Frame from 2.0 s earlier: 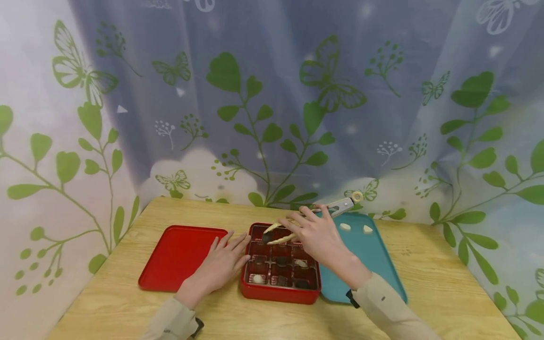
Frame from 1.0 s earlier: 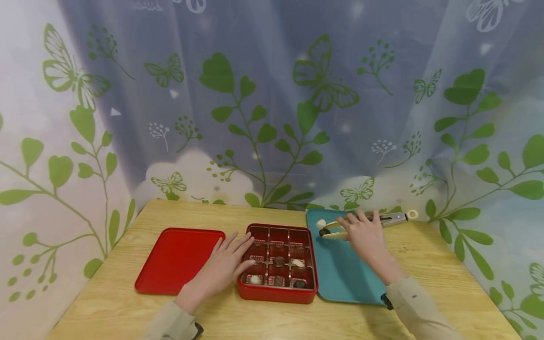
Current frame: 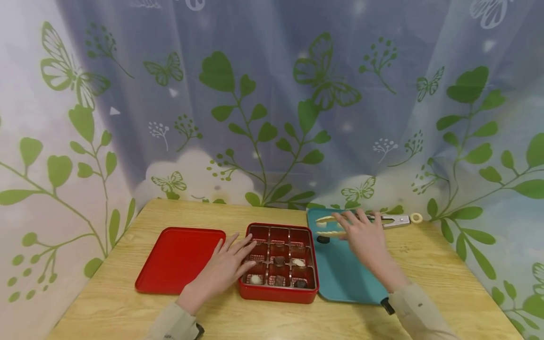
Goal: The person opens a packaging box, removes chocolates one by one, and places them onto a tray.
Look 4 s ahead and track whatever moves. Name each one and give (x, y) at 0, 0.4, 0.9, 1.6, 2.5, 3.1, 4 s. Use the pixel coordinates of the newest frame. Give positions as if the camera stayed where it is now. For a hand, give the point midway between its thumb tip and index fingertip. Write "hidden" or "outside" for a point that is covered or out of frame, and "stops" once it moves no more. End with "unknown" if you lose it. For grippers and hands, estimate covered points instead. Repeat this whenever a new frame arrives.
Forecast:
metal tongs with cream tips: (369, 223) (354, 219) (320, 218) (291, 222) (324, 229) (377, 219) (389, 226)
brown heart-shaped chocolate: (279, 261) (279, 261) (279, 261) hidden (277, 252) (323, 227) (347, 238)
right hand: (332, 221) (318, 221) (293, 230) (278, 240) (294, 236) (341, 218) (355, 229)

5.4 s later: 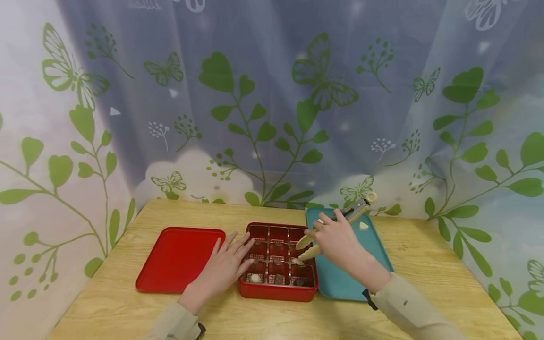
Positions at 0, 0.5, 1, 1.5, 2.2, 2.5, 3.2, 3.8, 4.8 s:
metal tongs with cream tips: (337, 223) (323, 229) (326, 231) (344, 236) (410, 230) (419, 235) (416, 237) (384, 226) (276, 232)
white oval chocolate: (298, 262) (297, 259) (296, 256) (296, 250) (354, 225) (366, 233) (367, 242) stops
right hand: (313, 237) (307, 245) (306, 244) (311, 239) (372, 221) (381, 230) (375, 230) (345, 220) (260, 250)

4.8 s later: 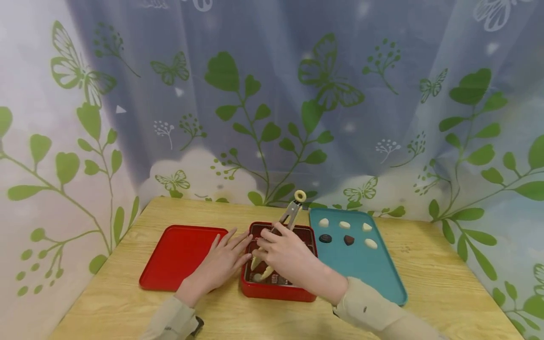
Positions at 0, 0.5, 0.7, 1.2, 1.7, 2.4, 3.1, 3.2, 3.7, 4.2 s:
metal tongs with cream tips: (280, 232) (273, 237) (287, 237) (330, 227) (375, 231) (379, 244) (360, 233) (354, 232) (317, 232) (292, 236)
white round chocolate: (258, 277) (258, 277) (257, 274) (277, 244) (321, 238) (332, 258) stops
right hand: (264, 250) (257, 256) (266, 254) (299, 232) (338, 229) (344, 247) (324, 238) (318, 238) (292, 250) (281, 255)

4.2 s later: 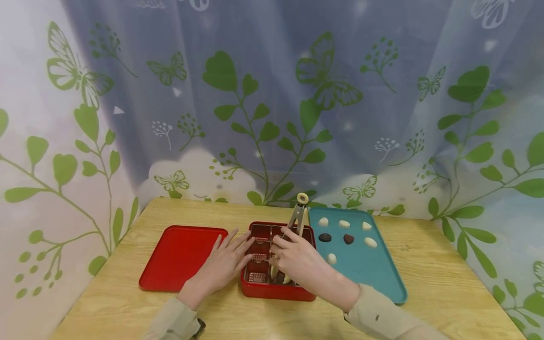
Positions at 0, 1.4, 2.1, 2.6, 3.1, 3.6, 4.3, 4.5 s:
metal tongs with cream tips: (292, 235) (350, 229) (413, 237) (410, 246) (407, 249) (404, 243) (366, 236) (350, 236)
brown rectangular chocolate: (280, 277) (294, 247) (351, 239) (355, 251) (353, 256) stops
right hand: (280, 255) (316, 235) (370, 233) (370, 246) (367, 250) (362, 241) (328, 245) (319, 248)

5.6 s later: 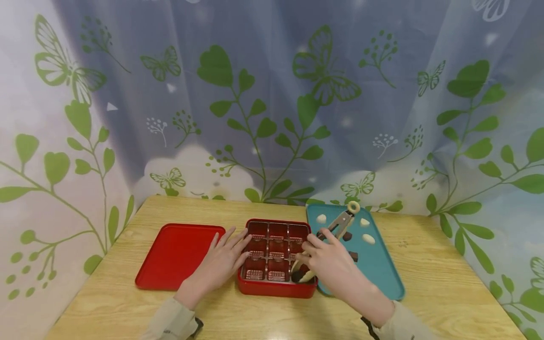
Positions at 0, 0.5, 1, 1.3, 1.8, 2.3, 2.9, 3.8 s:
metal tongs with cream tips: (326, 239) (358, 236) (402, 233) (430, 234) (442, 246) (433, 254) (437, 262) hidden
dark teardrop chocolate: (297, 275) (299, 253) (335, 233) (360, 228) (377, 242) (372, 256) stops
right hand: (308, 253) (320, 241) (359, 228) (384, 226) (397, 239) (388, 251) (395, 238) unknown

